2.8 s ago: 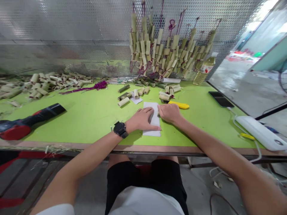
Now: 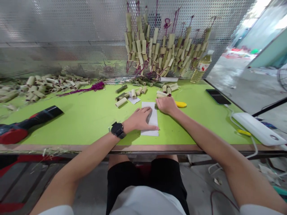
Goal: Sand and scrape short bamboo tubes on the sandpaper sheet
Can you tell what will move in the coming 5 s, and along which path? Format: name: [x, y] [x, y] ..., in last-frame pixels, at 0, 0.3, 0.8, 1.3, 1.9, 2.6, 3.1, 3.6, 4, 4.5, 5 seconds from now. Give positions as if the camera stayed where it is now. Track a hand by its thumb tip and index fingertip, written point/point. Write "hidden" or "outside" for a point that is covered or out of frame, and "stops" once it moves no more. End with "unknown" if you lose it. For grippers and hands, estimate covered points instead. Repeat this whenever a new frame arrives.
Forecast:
short green bamboo tube: [157, 107] [157, 113] [158, 109] [158, 107] [159, 108] [158, 107] [161, 114] [158, 115] [158, 114] [158, 113] [158, 106]
right hand: [156, 99]/[159, 104] [156, 106]/[159, 111] [157, 102]/[160, 107] [157, 100]/[161, 104] [157, 101]/[161, 106] [156, 100]/[161, 107] [158, 107]/[157, 107] [151, 108]/[151, 111] [151, 100]/[158, 113] [155, 103]/[160, 113] [157, 97]/[159, 108]

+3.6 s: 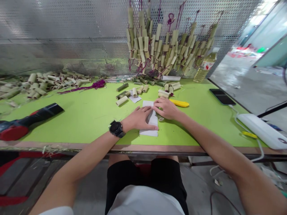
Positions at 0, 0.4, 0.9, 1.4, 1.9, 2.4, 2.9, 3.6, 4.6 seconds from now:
short green bamboo tube: [160, 115] [159, 113] [159, 113] [159, 106] [158, 112] [158, 110] [159, 110] [158, 108] [157, 109]
right hand: [152, 107]/[152, 111] [153, 100]/[159, 112] [157, 102]/[161, 112] [159, 96]/[160, 108] [156, 105]/[159, 110] [156, 102]/[161, 109] [157, 104]/[161, 111] [156, 102]/[161, 109] [153, 106]/[158, 111]

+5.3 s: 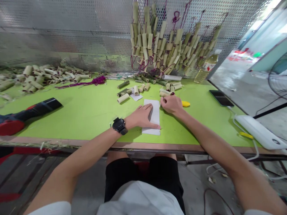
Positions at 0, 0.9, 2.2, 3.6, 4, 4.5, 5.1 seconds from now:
short green bamboo tube: [163, 105] [163, 106] [163, 106] [165, 112] [164, 109] [162, 107] [162, 106]
left hand: [162, 129]/[155, 105] [162, 129]/[155, 108] [168, 131]/[160, 111] [162, 126]/[155, 108] [162, 126]/[155, 108] [163, 127]/[153, 101] [163, 127]/[155, 107]
right hand: [161, 99]/[164, 107] [162, 101]/[165, 108] [162, 100]/[164, 107] [162, 108]/[166, 112] [162, 104]/[166, 109] [158, 102]/[162, 109] [160, 102]/[164, 109]

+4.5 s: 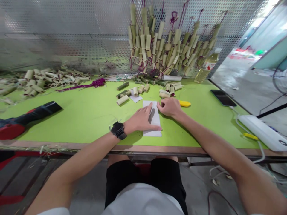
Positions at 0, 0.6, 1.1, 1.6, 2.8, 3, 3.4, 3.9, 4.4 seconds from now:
left hand: [163, 129]/[153, 102] [162, 128]/[154, 108] [162, 127]/[155, 110] [162, 125]/[154, 109] stops

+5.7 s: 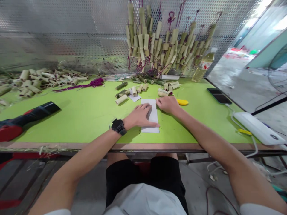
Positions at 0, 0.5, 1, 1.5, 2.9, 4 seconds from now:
short green bamboo tube: [158, 107] [158, 107] [158, 108] [158, 107] [162, 114] [159, 109]
left hand: [160, 126]/[153, 106] [161, 126]/[153, 106] [161, 126]/[153, 106] [161, 126]/[153, 106] [161, 115]/[151, 115] [160, 123]/[154, 109]
right hand: [157, 100]/[161, 106] [157, 100]/[160, 107] [156, 101]/[160, 108] [156, 100]/[160, 106] [153, 100]/[159, 116] [157, 102]/[160, 109]

